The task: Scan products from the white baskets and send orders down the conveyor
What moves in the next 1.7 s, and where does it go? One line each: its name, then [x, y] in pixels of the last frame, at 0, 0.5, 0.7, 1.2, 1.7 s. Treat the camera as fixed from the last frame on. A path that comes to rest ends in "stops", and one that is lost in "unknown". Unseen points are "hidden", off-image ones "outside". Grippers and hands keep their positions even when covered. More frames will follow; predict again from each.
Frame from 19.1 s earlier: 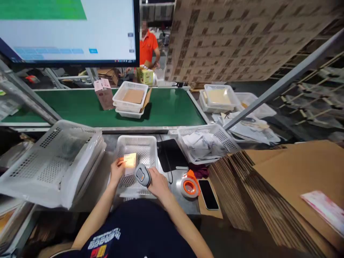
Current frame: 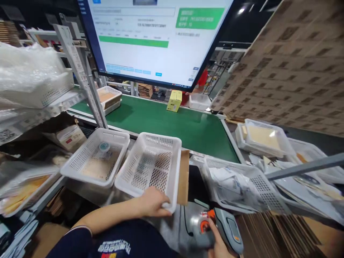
gray handheld barcode scanner: [228, 229] [210, 207] [202, 198] [184, 176] [184, 188]
white paper order slip: hidden hidden hidden [143, 141] [152, 170]

